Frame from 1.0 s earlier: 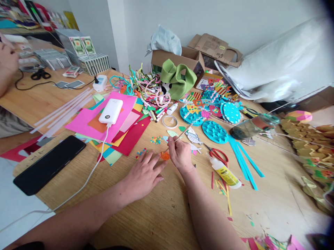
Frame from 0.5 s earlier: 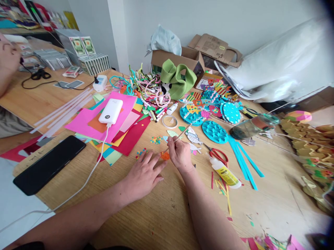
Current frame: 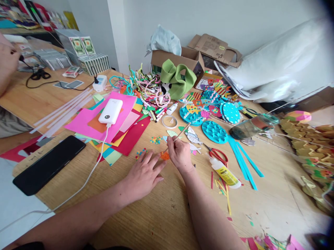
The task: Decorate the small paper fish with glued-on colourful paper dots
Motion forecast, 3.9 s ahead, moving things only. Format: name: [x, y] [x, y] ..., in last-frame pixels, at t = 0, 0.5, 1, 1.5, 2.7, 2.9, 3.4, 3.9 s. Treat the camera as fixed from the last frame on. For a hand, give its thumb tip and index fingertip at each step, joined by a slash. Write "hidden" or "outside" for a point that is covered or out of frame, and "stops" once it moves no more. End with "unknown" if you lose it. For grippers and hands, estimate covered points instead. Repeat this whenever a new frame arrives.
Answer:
thin wooden stick: [179, 136] [181, 135] [185, 134] [183, 137] [188, 137] [186, 137] [183, 138] [182, 138]
right hand: [168, 138]/[169, 148] [170, 137]/[172, 148] [175, 132]/[173, 144] [173, 133]/[170, 140] [177, 137]/[173, 148] [174, 139]/[172, 150] [172, 140]/[170, 150] [171, 140]/[170, 151]

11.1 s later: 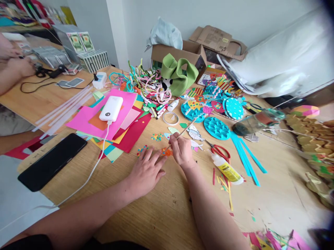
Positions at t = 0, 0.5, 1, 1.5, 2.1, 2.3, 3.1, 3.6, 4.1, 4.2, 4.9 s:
thin wooden stick: [181, 134] [180, 134] [179, 134] [179, 134] [179, 134] [178, 134] [178, 134] [184, 132] [192, 131] [195, 130] [186, 133]
right hand: [171, 135]/[170, 146] [171, 136]/[170, 146] [171, 136]/[170, 146] [170, 136]/[170, 145] [170, 136]/[170, 145] [169, 136]/[170, 145] [169, 137]/[170, 145] [172, 135]/[171, 145] [182, 129]/[178, 139] [185, 128]/[179, 137] [175, 130]/[173, 134]

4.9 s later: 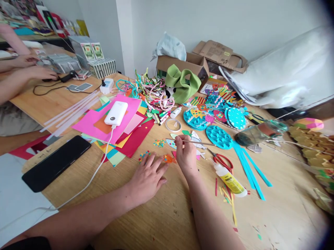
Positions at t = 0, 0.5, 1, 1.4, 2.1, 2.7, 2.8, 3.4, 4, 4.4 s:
thin wooden stick: [189, 141] [195, 143] [196, 138] [183, 137] [180, 139] [192, 138] [192, 139] [193, 154] [190, 154] [190, 153]
right hand: [178, 138]/[176, 140] [183, 136]/[182, 137] [181, 136]/[178, 138] [174, 139]/[172, 143] [170, 140]/[168, 144] [180, 141]/[178, 148] [181, 141]/[179, 148] [181, 154]/[177, 159] stops

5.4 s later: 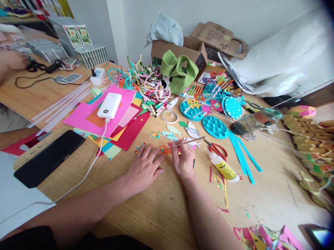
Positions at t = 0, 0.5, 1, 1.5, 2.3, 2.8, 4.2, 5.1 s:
thin wooden stick: [184, 143] [184, 143] [183, 143] [188, 140] [188, 140] [187, 139] [202, 137] [177, 125]
right hand: [174, 145]/[171, 149] [173, 145]/[171, 149] [173, 144]/[171, 149] [176, 142]/[174, 148] [175, 142]/[174, 147] [174, 141]/[173, 148] [187, 137]/[182, 143] [173, 122]/[170, 129]

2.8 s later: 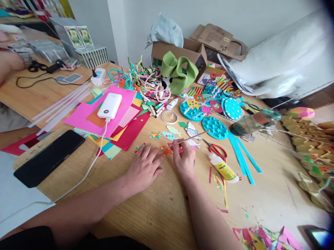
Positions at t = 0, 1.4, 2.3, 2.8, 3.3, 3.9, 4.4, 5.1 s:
thin wooden stick: [187, 140] [201, 138] [177, 125] [170, 125] [173, 127] [193, 154] [190, 158] [195, 159]
right hand: [174, 142]/[173, 148] [186, 137]/[182, 143] [173, 123]/[170, 129] [159, 128]/[157, 135] [166, 125]/[163, 132] [177, 151]/[173, 153] [175, 155]/[172, 158] [181, 155]/[177, 155]

